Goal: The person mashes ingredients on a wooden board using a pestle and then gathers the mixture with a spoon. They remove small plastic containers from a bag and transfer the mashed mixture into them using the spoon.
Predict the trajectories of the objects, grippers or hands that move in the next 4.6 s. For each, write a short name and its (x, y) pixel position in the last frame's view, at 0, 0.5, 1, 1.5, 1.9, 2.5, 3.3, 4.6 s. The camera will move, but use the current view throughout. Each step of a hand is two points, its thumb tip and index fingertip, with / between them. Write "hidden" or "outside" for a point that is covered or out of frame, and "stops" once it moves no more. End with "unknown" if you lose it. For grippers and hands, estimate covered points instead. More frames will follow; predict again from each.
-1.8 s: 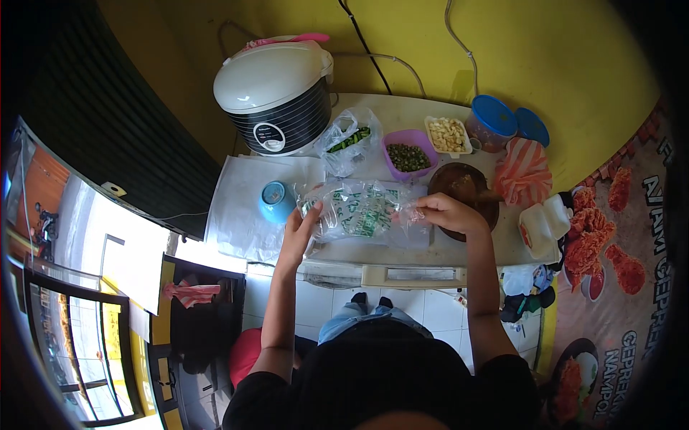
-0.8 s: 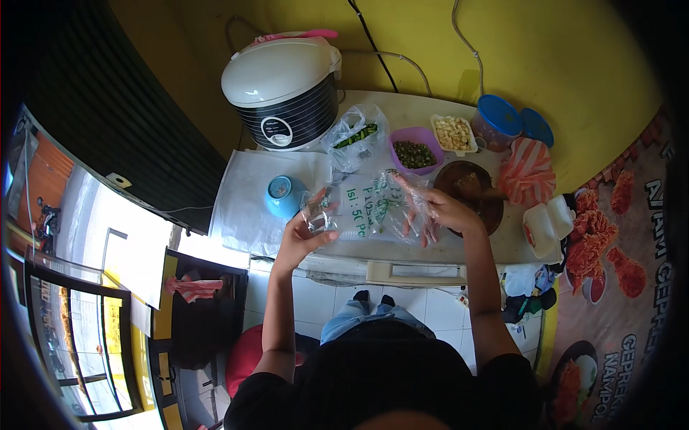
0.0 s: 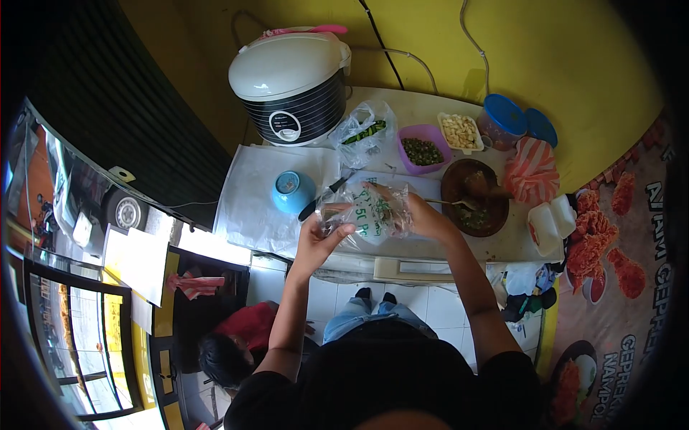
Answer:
clear plastic bag with green print: (364, 213) (357, 212) (347, 213) (327, 194) (298, 177) (263, 166) stops
stack of small clear plastic cups: hidden hidden hidden (345, 186) (341, 175) (333, 167) (334, 168) (324, 168)
left hand: (349, 227)/(347, 207) (333, 226)/(334, 215) (316, 228)/(322, 215) (294, 200)/(299, 185) (250, 179)/(247, 170) (267, 190)/(261, 174) (317, 190)/(309, 169) (329, 179)/(312, 167)
right hand: (385, 221)/(371, 186) (367, 216)/(355, 198) (352, 229)/(340, 200) (331, 212)/(317, 175) (336, 194)/(330, 167) (327, 179)/(329, 160) (335, 179)/(334, 157) (335, 180)/(326, 148)

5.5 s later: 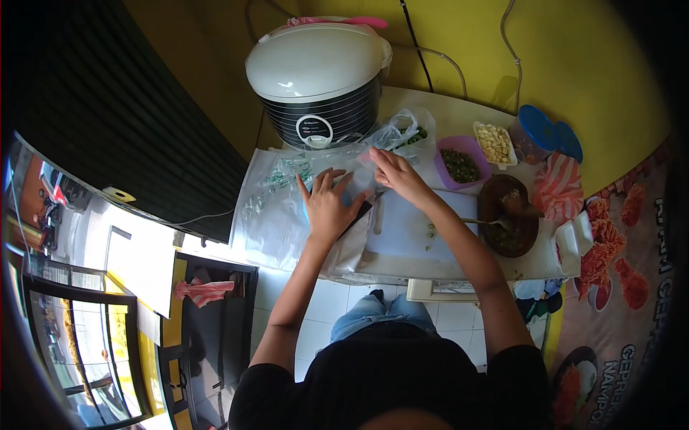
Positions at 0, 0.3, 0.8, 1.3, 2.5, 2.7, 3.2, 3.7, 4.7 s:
small clear cup with hinged lid: (368, 159) (387, 179) (446, 237) (467, 232) (477, 232) (468, 231) (466, 235) (463, 238) (464, 248)
metal spoon: (487, 223) (487, 223) (487, 223) (471, 220) (518, 230) (511, 247) (506, 235) (507, 249) (535, 197)
left hand: (366, 195)/(347, 172) (384, 214)/(373, 165) (442, 252)/(446, 214) (475, 241)/(459, 206) (482, 238)/(472, 214) (472, 237)/(465, 214) (470, 241)/(462, 217) (466, 243)/(459, 221) (467, 251)/(462, 229)
right hand: (372, 152)/(367, 165) (395, 162)/(379, 178) (464, 220)/(442, 218) (487, 227)/(489, 212) (531, 264)/(536, 256) (526, 276)/(530, 271) (525, 260)/(526, 258) (527, 265)/(527, 266) (570, 215)/(558, 204)

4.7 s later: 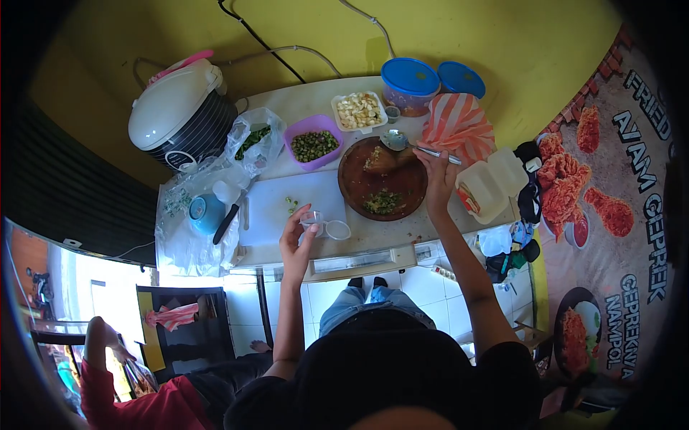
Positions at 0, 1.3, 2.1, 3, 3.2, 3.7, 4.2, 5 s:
small clear cup with hinged lid: (313, 224) (323, 203) stops
metal spoon: (415, 148) (411, 157) (428, 175) (378, 185) (391, 201) (375, 138) (358, 165) (357, 153)
left hand: (316, 226)/(307, 206) (327, 210)/(319, 195) (327, 210)/(319, 195) (327, 211)/(318, 195) stops
right hand: (447, 154)/(430, 147) (444, 165)/(429, 160) (453, 179)/(443, 179) (396, 199)/(388, 201) (407, 199)/(400, 201) (385, 128)/(378, 131) (372, 152)/(366, 160) (358, 141)/(354, 140)

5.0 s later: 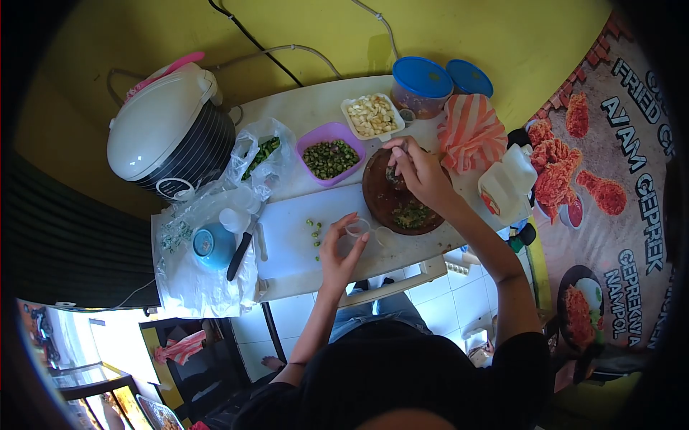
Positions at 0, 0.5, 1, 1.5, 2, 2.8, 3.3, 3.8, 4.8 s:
small clear cup with hinged lid: (357, 229) (357, 229) (356, 228) (354, 227) (359, 229) (382, 232) (382, 237) (386, 234) (404, 210)
metal spoon: (396, 170) (421, 221) (438, 224) (428, 191) (472, 195) (450, 214) (448, 216) (447, 215) (440, 216)
left hand: (365, 236)/(354, 215) (366, 235)/(355, 217) (361, 233)/(349, 214) (360, 231)/(348, 215) (367, 237)/(351, 216) (386, 241)/(373, 220) (387, 242)/(377, 227) (395, 242)/(389, 216) (409, 218)/(401, 196)
right hand: (397, 156)/(390, 154) (431, 232)/(427, 235) (452, 224)/(444, 230) (458, 192)/(445, 195) (497, 197)/(484, 193) (474, 212)/(459, 209) (477, 214)/(460, 214) (475, 214)/(457, 216) (469, 215)/(449, 217)

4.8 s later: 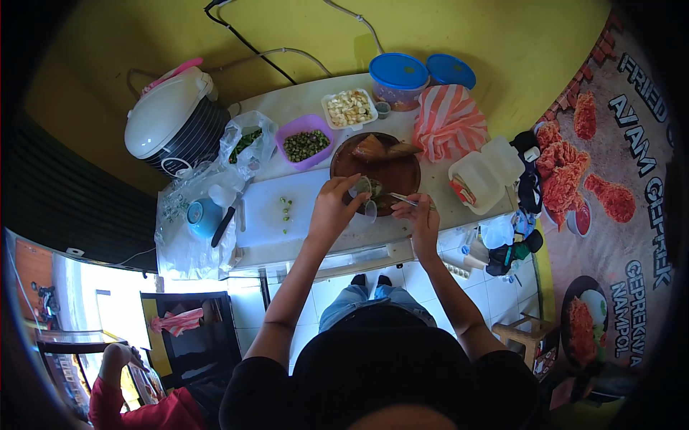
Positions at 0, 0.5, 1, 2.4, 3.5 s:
small clear cup with hinged lid: (360, 189) (356, 185) (359, 184) (366, 165) (369, 172)
metal spoon: (396, 197) (396, 189) (395, 173) (379, 146) (381, 168)
left hand: (364, 196)/(357, 176) (362, 190)/(350, 174) (359, 184)/(359, 174) (364, 182)/(367, 161) (366, 187)/(360, 146)
right hand: (426, 196)/(407, 199) (435, 188)/(415, 194) (437, 142)/(420, 163) (387, 111)/(389, 138) (391, 152)/(389, 172)

